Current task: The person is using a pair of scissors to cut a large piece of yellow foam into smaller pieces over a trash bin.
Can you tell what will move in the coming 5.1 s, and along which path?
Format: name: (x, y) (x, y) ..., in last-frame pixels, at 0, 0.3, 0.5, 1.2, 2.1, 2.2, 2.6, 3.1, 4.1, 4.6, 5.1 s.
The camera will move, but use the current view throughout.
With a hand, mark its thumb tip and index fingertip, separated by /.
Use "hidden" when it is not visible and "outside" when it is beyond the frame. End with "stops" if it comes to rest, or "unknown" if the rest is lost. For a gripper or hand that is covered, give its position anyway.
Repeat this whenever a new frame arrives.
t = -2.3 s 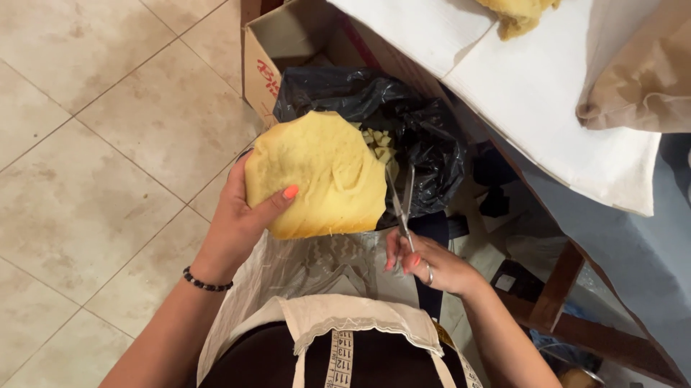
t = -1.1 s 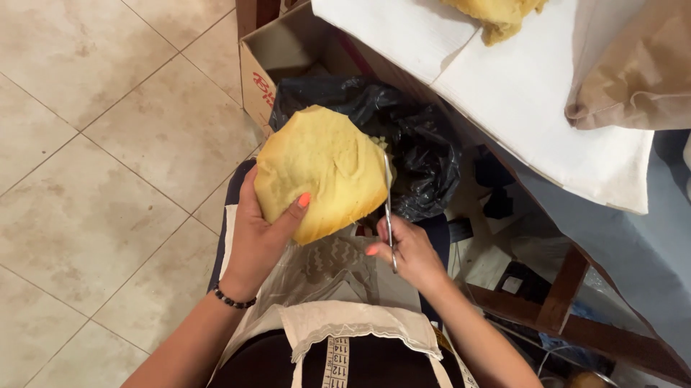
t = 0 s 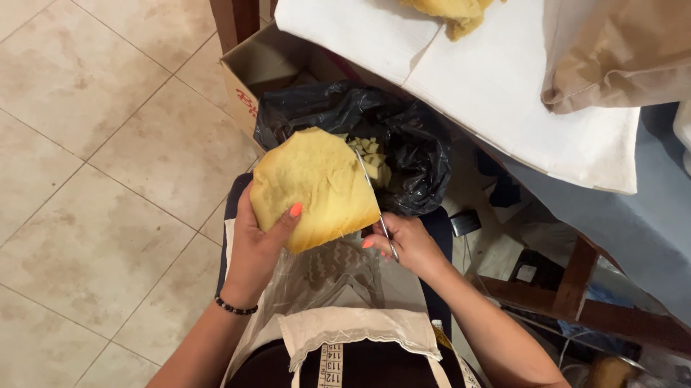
rounded yellow foam piece: (314, 190) (308, 189) (305, 187) (306, 164) (292, 169) (294, 169) (311, 174) (303, 152) (356, 231) (336, 206) (326, 199)
metal scissors: (378, 210) (386, 205) (388, 223) (376, 201) (387, 207) (383, 213) (362, 209) (404, 236) (444, 232) (405, 238) (379, 218)
left hand: (298, 205)/(262, 171) (289, 206)/(254, 172) (283, 204)/(249, 169) (293, 189)/(264, 155) (286, 201)/(259, 168) (286, 203)/(260, 167) (306, 208)/(278, 173) (305, 203)/(272, 165) (325, 233)/(319, 195) (315, 229)/(292, 192) (314, 220)/(285, 187)
right hand: (363, 240)/(381, 241) (376, 238)/(381, 238) (387, 257)/(382, 251) (362, 239)/(375, 239) (385, 234)/(375, 239) (387, 244)/(373, 247) (343, 237)/(354, 243) (406, 270)/(381, 269) (415, 253)/(406, 227) (396, 272)/(382, 255) (361, 248)/(369, 252)

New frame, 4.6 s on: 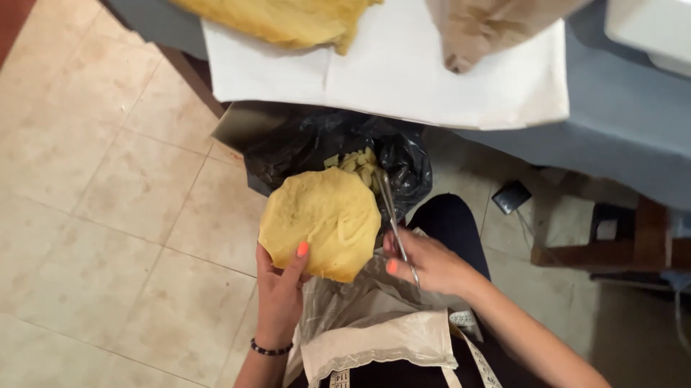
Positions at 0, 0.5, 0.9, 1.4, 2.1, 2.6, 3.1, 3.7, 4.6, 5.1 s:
rounded yellow foam piece: (321, 223) (313, 220) (304, 222) (321, 226) (321, 234) (312, 228) (321, 227) (326, 232) (325, 231) (317, 234)
metal scissors: (396, 232) (378, 221) (400, 221) (389, 218) (390, 218) (402, 217) (389, 215) (389, 220) (384, 215) (398, 212)
left hand: (303, 248)/(284, 223) (304, 241)/(281, 220) (287, 237)/(259, 215) (308, 243)/(282, 211) (300, 243)/(278, 198) (285, 233)/(267, 194) (296, 225)/(278, 186) (301, 217)/(294, 185) (317, 212)/(307, 178) (308, 206)/(301, 182)
right hand: (389, 265)/(387, 254) (368, 253)/(382, 254) (391, 248)/(396, 250) (381, 250)/(397, 251) (383, 252)/(391, 239) (398, 243)/(407, 241) (384, 248)/(400, 247) (384, 255)/(394, 239) (377, 253)/(390, 237) (398, 247)/(407, 237)

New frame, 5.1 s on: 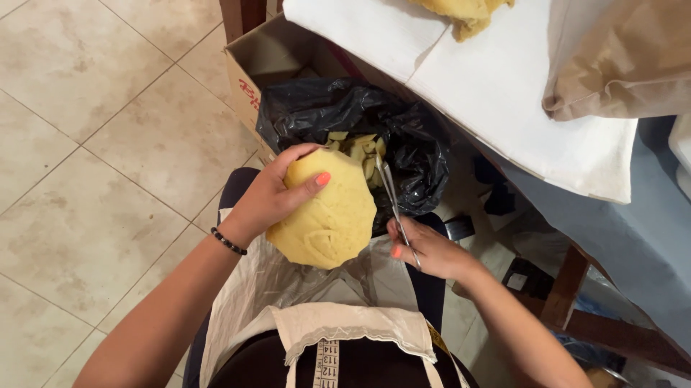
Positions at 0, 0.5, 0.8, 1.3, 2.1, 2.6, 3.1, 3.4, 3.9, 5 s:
rounded yellow foam piece: (322, 209) (329, 212) (323, 210) (333, 215) (328, 218) (321, 221) (330, 212) (336, 213) (337, 224) (363, 195)
metal scissors: (396, 213) (382, 211) (392, 208) (379, 211) (381, 220) (385, 225) (383, 213) (375, 224) (366, 208) (431, 211)
left hand: (328, 177)/(322, 147) (342, 177)/(342, 151) (335, 180)/(332, 153) (341, 177)/(340, 155) (340, 179)/(336, 155) (343, 190)/(349, 161) (345, 179)/(343, 150) (351, 183)/(344, 156) (353, 186)/(350, 162) (374, 255)/(375, 213)
right hand: (386, 249)/(394, 240) (369, 246)/(387, 242) (384, 249)/(397, 241) (369, 252)/(393, 235) (373, 252)/(380, 252) (380, 255)/(383, 251) (371, 241)/(380, 244) (360, 265)/(380, 252) (353, 239)/(368, 241) (396, 226)/(390, 234)

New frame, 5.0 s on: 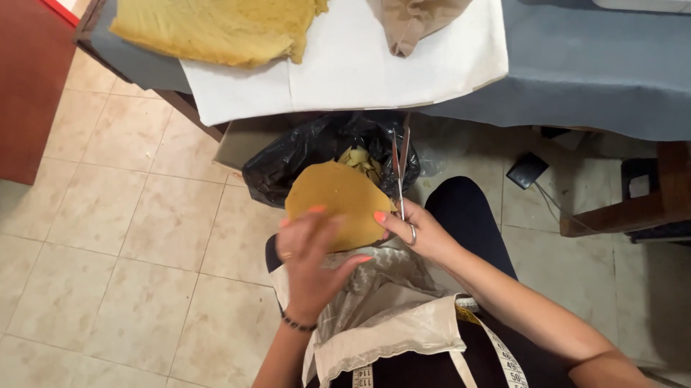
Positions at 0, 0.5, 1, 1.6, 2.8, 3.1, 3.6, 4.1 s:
rounded yellow foam piece: (338, 206) (310, 219) (303, 201) (308, 209) (310, 213) (327, 222) (322, 218) (330, 218)
metal scissors: (402, 185) (392, 203) (369, 211) (371, 218) (383, 208) (373, 213) (388, 206) (374, 213)
left hand: (361, 248)/(333, 216) (306, 227)/(284, 213) (300, 207)/(283, 196) (306, 217)/(294, 202) (308, 218)/(295, 205) (327, 229)/(317, 213) (322, 218)/(310, 204) (318, 214)/(309, 198)
right hand: (377, 215)/(382, 223) (382, 246)/(389, 227) (365, 245)/(380, 238) (371, 254)/(377, 245) (381, 246)/(393, 234) (374, 257)/(391, 229) (387, 241)/(401, 224) (368, 246)/(388, 235)

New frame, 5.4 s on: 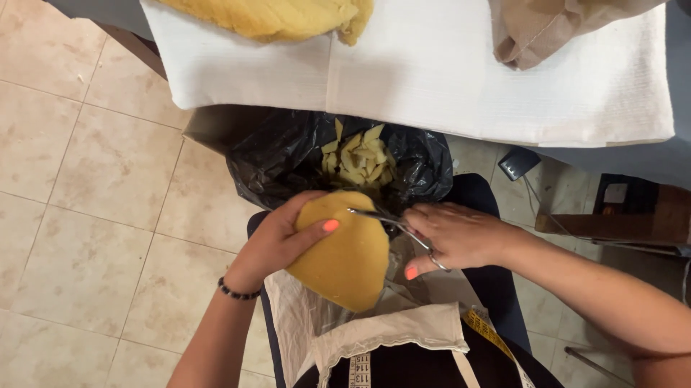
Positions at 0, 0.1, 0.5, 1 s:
metal scissors: (399, 224) (394, 222) (396, 209) (390, 219)
left hand: (334, 227)/(333, 196) (342, 227)/(341, 197) (333, 216)/(334, 189) (350, 214)/(348, 194)
right hand: (406, 275)/(417, 237) (396, 273)/(410, 236) (402, 254)/(416, 239) (390, 261)/(407, 246)

